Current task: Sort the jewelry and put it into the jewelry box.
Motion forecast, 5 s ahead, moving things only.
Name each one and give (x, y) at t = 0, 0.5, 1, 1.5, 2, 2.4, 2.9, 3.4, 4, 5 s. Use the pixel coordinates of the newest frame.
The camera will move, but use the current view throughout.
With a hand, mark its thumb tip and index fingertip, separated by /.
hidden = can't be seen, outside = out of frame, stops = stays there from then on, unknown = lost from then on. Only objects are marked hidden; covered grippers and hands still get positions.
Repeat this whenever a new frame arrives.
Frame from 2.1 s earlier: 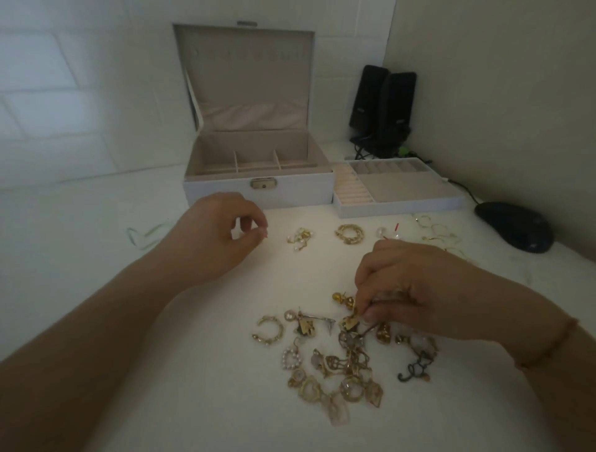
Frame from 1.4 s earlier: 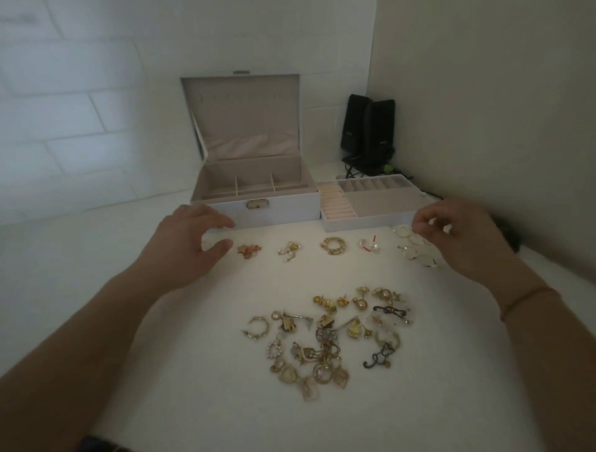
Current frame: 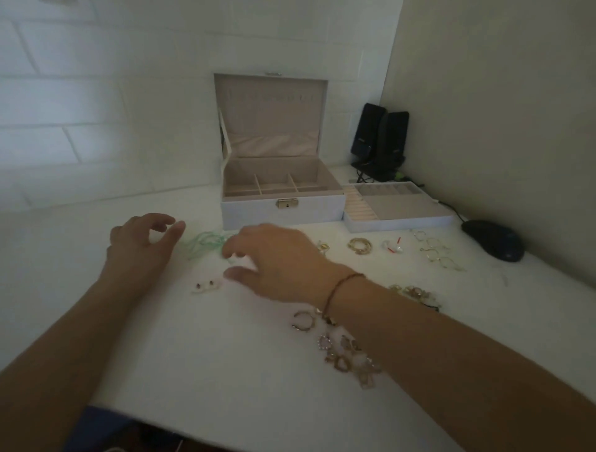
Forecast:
gold drop earring: (357, 297) (357, 297) (357, 297) (357, 297) (357, 297) (357, 297) (357, 297) (357, 297) (366, 304) (268, 280)
left hand: (183, 220)/(176, 223) (188, 224)/(186, 216) (325, 291)/(340, 284) (334, 283)/(336, 280) (327, 281)/(327, 278) (325, 282)/(324, 278) (327, 282)/(326, 278) (334, 276)/(338, 275) (369, 303)/(372, 298) (274, 273)/(276, 266)
right hand: (222, 267)/(220, 249) (466, 244)/(465, 242) (386, 332)/(381, 319) (403, 306)/(407, 307) (424, 284)/(416, 280) (416, 302)/(406, 295) (410, 307)/(402, 300) (408, 302)/(405, 305) (416, 264)/(412, 271) (324, 254)/(318, 253)

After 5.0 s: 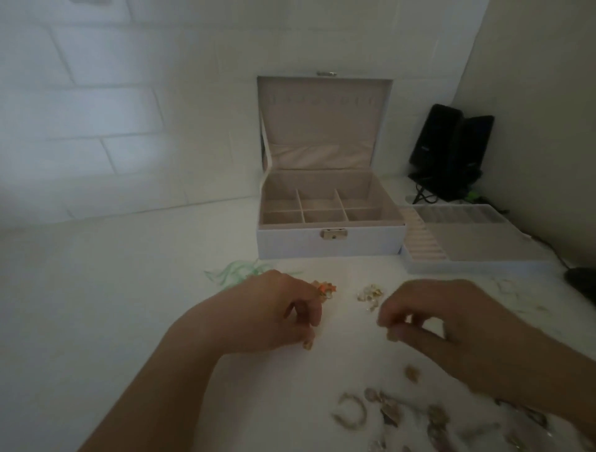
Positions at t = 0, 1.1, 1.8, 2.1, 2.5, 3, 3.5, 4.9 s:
gold open hoop earring: (350, 411) (350, 411) (349, 395) (351, 333) (359, 336) (360, 334) (356, 392) (351, 392)
silver tower earring: (405, 405) (405, 405) (405, 405) (405, 405) (394, 402) (447, 326) (386, 348) hidden
silver tower earring: (478, 432) (478, 432) (478, 432) (478, 432) (478, 432) (478, 432) (478, 432) (362, 334)
left hand: (315, 332)/(318, 325) (349, 331)/(357, 321) (363, 388)/(358, 380) (358, 328)/(350, 322) (365, 323)/(358, 318) (373, 340)/(373, 326) (371, 385)/(375, 385) (351, 333)/(352, 324)
right hand: (385, 327)/(377, 327) (422, 339)/(416, 343) (420, 371)/(398, 365) (428, 372)/(411, 367) (414, 417)/(419, 402) (458, 331)/(462, 338) (397, 338)/(394, 334) (366, 343)/(367, 335)

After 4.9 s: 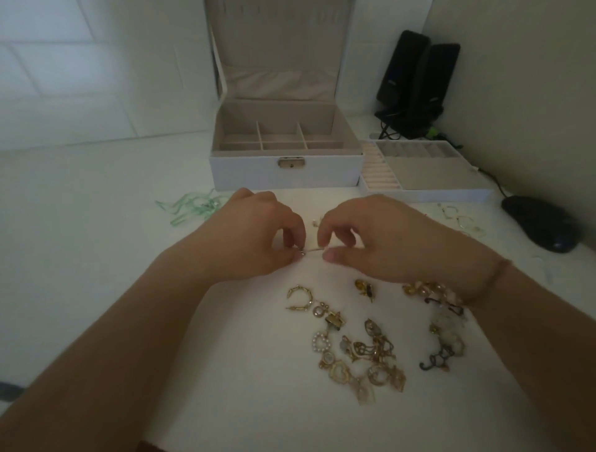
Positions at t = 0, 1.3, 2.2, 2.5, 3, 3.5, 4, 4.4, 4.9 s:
gold open hoop earring: (300, 298) (300, 298) (300, 298) (300, 298) (300, 298) (300, 298) (300, 298) (302, 301) (316, 287)
silver tower earring: (313, 250) (338, 253) stops
gold and black square earring: (369, 291) (372, 287) (363, 251) stops
yellow gold stud earring: (359, 285) (359, 285) (359, 285) (359, 285) (359, 285) (399, 245) (403, 257) stops
yellow gold stud earring: (409, 290) (409, 290) (409, 290) (406, 285) (401, 274) (397, 263) (393, 253) stops
left hand: (304, 251)/(305, 243) (320, 249)/(321, 240) (323, 238)/(323, 231) (329, 248)/(330, 243) (322, 246)/(324, 239) (322, 248)/(325, 240) (323, 268)/(324, 260) (320, 296)/(321, 290) (328, 280)/(323, 277)
right hand: (314, 254)/(316, 249) (360, 291)/(367, 280) (418, 249)/(415, 245) (399, 292)/(393, 277) (366, 279)/(342, 259) (404, 248)/(397, 244) (432, 256)/(428, 250) (468, 362)/(453, 345) (473, 337)/(460, 341)

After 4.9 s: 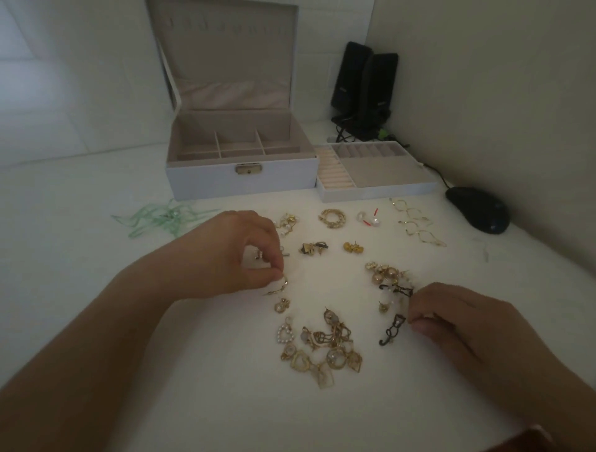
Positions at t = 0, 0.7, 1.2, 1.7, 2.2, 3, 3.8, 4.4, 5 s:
gold open hoop earring: (277, 284) (285, 250) (303, 232) (397, 218) (383, 245) stops
gold open hoop earring: hidden (358, 301) (309, 233) (400, 219) (389, 244) stops
black cat earring: (397, 290) hidden hidden (410, 292) (422, 330) (415, 332) (412, 331) (483, 296) (390, 255)
pale translucent dangle earring: hidden hidden hidden hidden hidden hidden (424, 321) (478, 284) (380, 240)
thin gold wire earrings: (415, 222) (415, 222) (415, 222) hidden hidden (417, 207) (447, 207) stops
left hand: (286, 277)/(282, 274) (292, 244)/(293, 237) (300, 236)/(299, 224) (426, 319)/(423, 264) (428, 350)/(438, 310) (395, 339)/(410, 324) (370, 306)/(378, 306) (395, 339)/(397, 324) (401, 274)/(383, 277)
right hand: (416, 314)/(408, 319) (351, 275)/(346, 291) (314, 225)/(307, 220) (399, 215)/(396, 212) (396, 220)/(395, 201) (409, 221)/(409, 196) (428, 344)/(425, 330) (506, 261)/(491, 253) (381, 205)/(370, 194)

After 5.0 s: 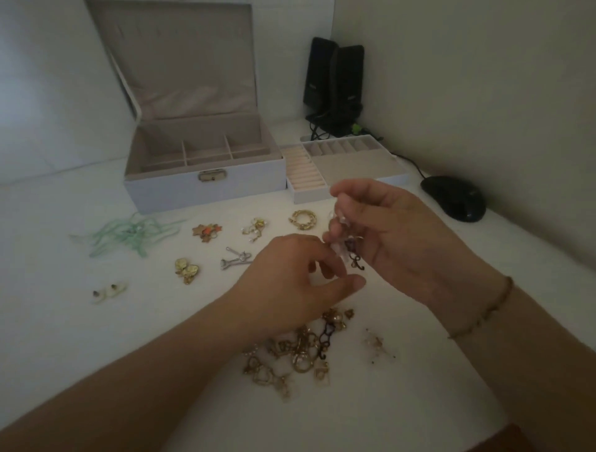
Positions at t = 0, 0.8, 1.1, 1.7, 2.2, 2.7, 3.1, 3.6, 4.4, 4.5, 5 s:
black cat earring: (326, 338) (326, 338) (326, 338) (326, 338) (326, 338) (326, 338) (326, 338) (326, 338) (329, 328) (327, 321) (334, 330)
black cat earring: (354, 254) (332, 217) (325, 214) (308, 196) (304, 192) (330, 309) (330, 329) (333, 327) (338, 323) (336, 314) (341, 328)
pale translucent dangle earring: (343, 240) (344, 209) (341, 211) (331, 194) (337, 215) (365, 223) (383, 228) (403, 233) (389, 236) stops
pale translucent dangle earring: (377, 346) (377, 346) (377, 346) (377, 346) (377, 346) (377, 346) (381, 329) (407, 235) (402, 236) stops
left hand: (365, 274)/(349, 277) (327, 225)/(324, 239) (311, 215)/(314, 233) (294, 195)/(296, 212) (282, 189)/(285, 209) (326, 286)/(322, 295) (323, 310)/(322, 314) (328, 323)/(327, 329) (311, 332)/(317, 313) (310, 330)/(317, 314) (269, 247)/(282, 250)
right hand: (338, 203)/(326, 193) (357, 181)/(355, 169) (353, 182)/(349, 174) (324, 205)/(323, 204) (336, 196)/(320, 183) (334, 264)/(368, 262) (364, 339)/(370, 318) (391, 239)/(391, 237) (335, 337)/(331, 329) (335, 322)/(332, 322) (342, 341)/(332, 338)

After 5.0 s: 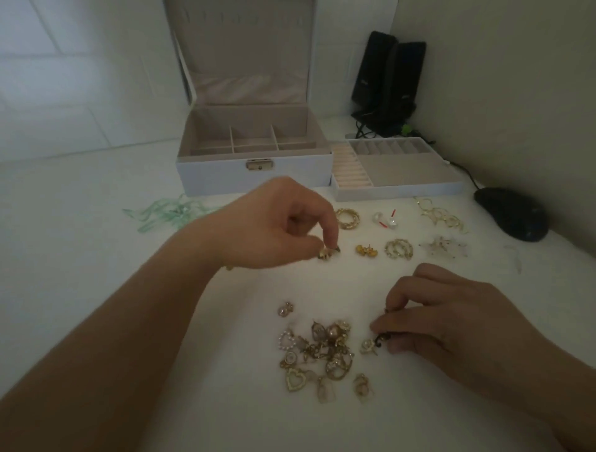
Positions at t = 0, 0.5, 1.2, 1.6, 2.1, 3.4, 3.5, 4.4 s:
black cat earring: (383, 337) (373, 320) (128, 308) (129, 304) (116, 308) hidden hidden hidden
black cat earring: (386, 336) (378, 316) (222, 308) (138, 304) (122, 302) hidden hidden hidden
pearl heart earring: (288, 341) (288, 341) (288, 341) (288, 341) (288, 341) (347, 218) (345, 219) (295, 163)
left hand: (317, 243)/(331, 247) (283, 169)/(288, 177) (53, 81)/(73, 81) (2, 77)/(25, 70) (38, 71)/(70, 81) (355, 236)/(350, 245) (359, 240)/(349, 249) (299, 174)/(317, 190)
right hand: (386, 349)/(373, 344) (381, 305)/(374, 314) (133, 294)/(139, 298) (135, 292)/(121, 289) (228, 267)/(212, 261) (350, 218)/(350, 205) (349, 219)/(352, 206) (330, 379)/(297, 340)

